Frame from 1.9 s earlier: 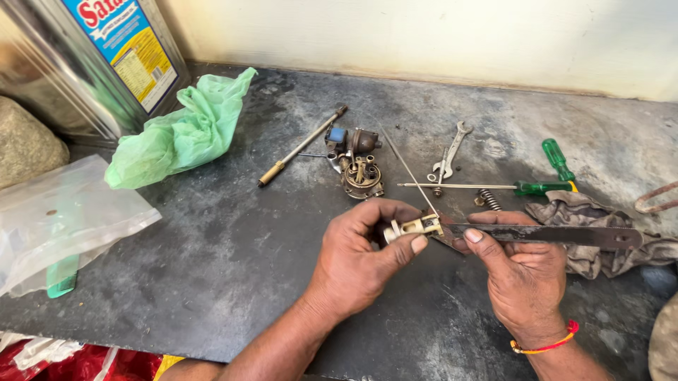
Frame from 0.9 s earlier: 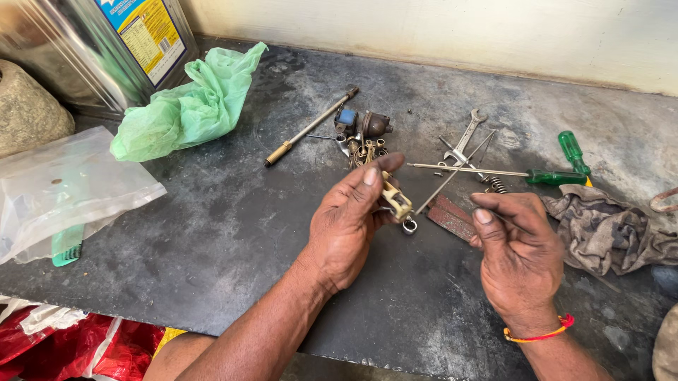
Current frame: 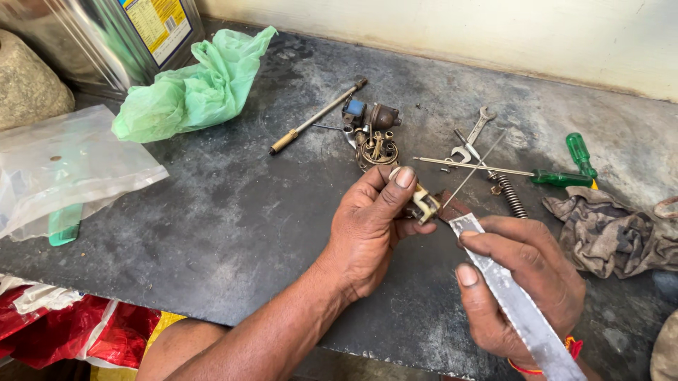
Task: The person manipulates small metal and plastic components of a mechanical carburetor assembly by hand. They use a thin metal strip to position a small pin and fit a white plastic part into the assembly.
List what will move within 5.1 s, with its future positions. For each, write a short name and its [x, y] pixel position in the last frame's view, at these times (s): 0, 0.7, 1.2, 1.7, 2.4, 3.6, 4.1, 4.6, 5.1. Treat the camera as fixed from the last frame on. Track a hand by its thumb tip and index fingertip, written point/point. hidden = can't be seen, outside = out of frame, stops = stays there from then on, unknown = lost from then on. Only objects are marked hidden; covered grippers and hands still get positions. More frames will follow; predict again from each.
hacksaw blade: [519, 305] [578, 305] [571, 310] [568, 306] [577, 294] [561, 290] [581, 269] [548, 292] [573, 291]
white plastic part with bent wire arm: [420, 199] [432, 208] [434, 207] [439, 211] [439, 206] [448, 213] [439, 211] [436, 216] [441, 216]
left hand: [406, 170]/[416, 181] [418, 191]/[436, 186] [418, 190]/[435, 189] [426, 196]/[442, 196] [422, 192]/[437, 189] [439, 202]/[453, 197] [430, 193]/[448, 178] [439, 197]/[448, 175] [439, 198]/[447, 184]
right hand: [461, 259]/[474, 235] [499, 236]/[502, 222] [500, 236]/[504, 221] [496, 234]/[498, 220] [505, 237]/[508, 221] [494, 240]/[494, 226] [507, 236]/[512, 222] [477, 244]/[481, 229] [504, 245]/[511, 232]

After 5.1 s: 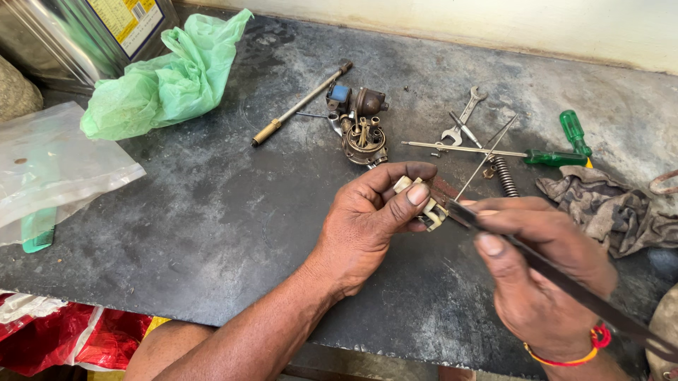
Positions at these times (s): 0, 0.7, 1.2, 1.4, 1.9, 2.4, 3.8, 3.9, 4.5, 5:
hacksaw blade: [561, 280] [558, 280] [552, 288] [553, 285] [565, 278] [556, 273] [561, 282] [575, 271] [554, 288] [553, 271]
left hand: [421, 187]/[431, 172] [412, 178]/[423, 178] [418, 185]/[423, 185] [421, 189]/[425, 186] [418, 187]/[422, 188] [426, 193]/[428, 190] [409, 182]/[416, 181] [405, 181]/[411, 178] [415, 187]/[421, 183] [422, 193]/[422, 188]
right hand: [490, 234]/[497, 220] [490, 231]/[497, 213] [489, 228]/[500, 215] [487, 223]/[498, 214] [497, 225]/[504, 208] [488, 227]/[496, 212] [498, 222]/[507, 207] [509, 218]/[522, 202] [483, 228]/[505, 216] [480, 222]/[498, 209]

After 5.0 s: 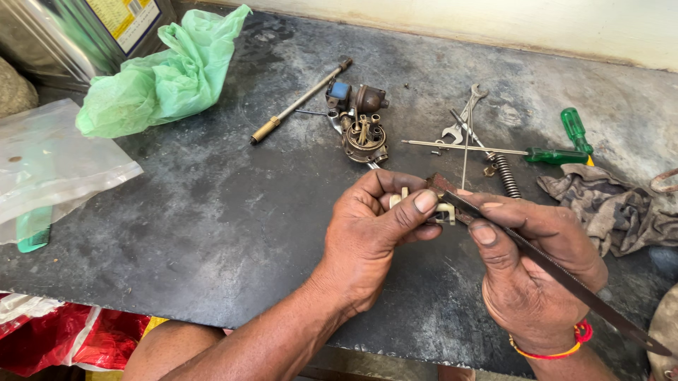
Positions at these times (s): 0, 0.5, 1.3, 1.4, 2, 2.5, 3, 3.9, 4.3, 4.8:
hacksaw blade: [556, 273] [568, 273] [579, 236] [580, 241] [567, 274] [582, 234] [547, 276] [582, 267] [547, 275] [578, 251]
left hand: [424, 194]/[424, 189] [420, 190]/[423, 185] [418, 191]/[427, 174] [419, 192]/[427, 172] [422, 196]/[429, 165] [421, 193]/[427, 162] [422, 194]/[430, 183] [429, 198]/[427, 191] stops
right hand: [483, 223]/[501, 211] [497, 227]/[509, 215] [514, 219]/[517, 209] [516, 223]/[522, 211] [491, 230]/[502, 220] [518, 219]/[528, 205] [483, 229]/[502, 218] [512, 210]/[530, 208] [484, 214]/[499, 212] [515, 206]/[529, 206]

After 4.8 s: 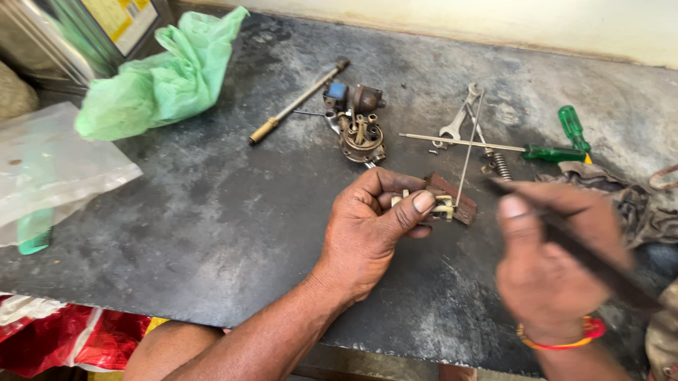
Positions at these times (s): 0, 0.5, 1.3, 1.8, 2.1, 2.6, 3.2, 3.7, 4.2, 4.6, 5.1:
hacksaw blade: [574, 246] [543, 244] [506, 244] [497, 249] [494, 250] [499, 248] [492, 251] [486, 253] [488, 253] [489, 249] [493, 246]
white plastic part with bent wire arm: [435, 205] [407, 210] stops
left hand: [425, 197]/[422, 189] [393, 177]/[412, 168] [389, 176]/[404, 164] stops
right hand: [511, 202]/[524, 201] [465, 214]/[473, 204] [439, 216]/[446, 203] [432, 218]/[439, 207] [428, 222]/[436, 209] [434, 218]/[442, 205] [426, 220]/[433, 210] stops

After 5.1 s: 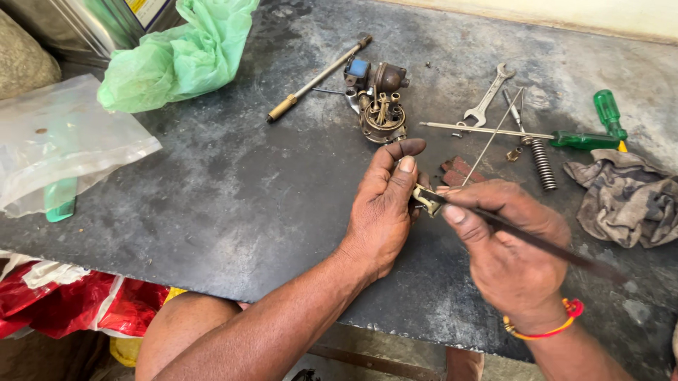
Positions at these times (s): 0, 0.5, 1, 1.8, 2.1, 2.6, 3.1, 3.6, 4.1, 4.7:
hacksaw blade: [521, 235] [525, 230] [602, 200] [559, 194] [605, 202] [586, 226] [575, 212] [577, 217] [525, 221] [575, 212]
white plastic part with bent wire arm: [424, 198] [425, 196] [430, 202] [457, 221] [480, 224] [484, 237] [459, 202] [433, 189] [432, 192] [425, 176]
left hand: [410, 158]/[425, 145] [412, 161]/[425, 148] [416, 163]/[433, 152] [440, 201]/[462, 173] [462, 219]/[475, 198] [487, 261]/[483, 234] [466, 230]/[453, 205] [446, 210]/[426, 202] [444, 212]/[423, 207] [431, 194]/[421, 185]
right hand: [448, 208]/[453, 197] [454, 200]/[461, 192] [536, 182]/[549, 175] [499, 190]/[499, 166] [513, 176]/[531, 155] [503, 185]/[514, 174] [504, 179]/[514, 166] [506, 191]/[502, 169] [460, 199]/[458, 184] [510, 188]/[509, 170]

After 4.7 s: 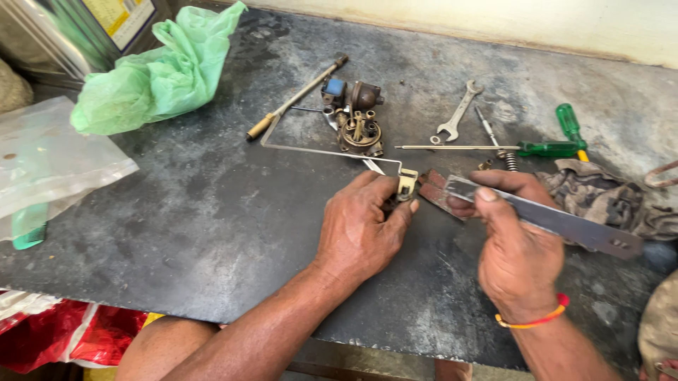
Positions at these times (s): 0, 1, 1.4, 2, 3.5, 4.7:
hacksaw blade: [543, 217] [507, 211] [507, 214] [535, 191] [528, 190] [504, 183]
white plastic part with bent wire arm: [406, 186] [428, 205] [430, 207] [434, 224] [425, 198] [423, 203]
left hand: [412, 204]/[402, 196] [416, 223]/[421, 199] [418, 223]/[426, 198] [414, 243]/[435, 217] [418, 211]/[426, 181] [407, 213]/[421, 190]
right hand: [484, 196]/[482, 179] [444, 199]/[445, 182] [445, 201]/[442, 184] [485, 188]/[476, 171] [477, 189]/[472, 180] [445, 207]/[449, 192]

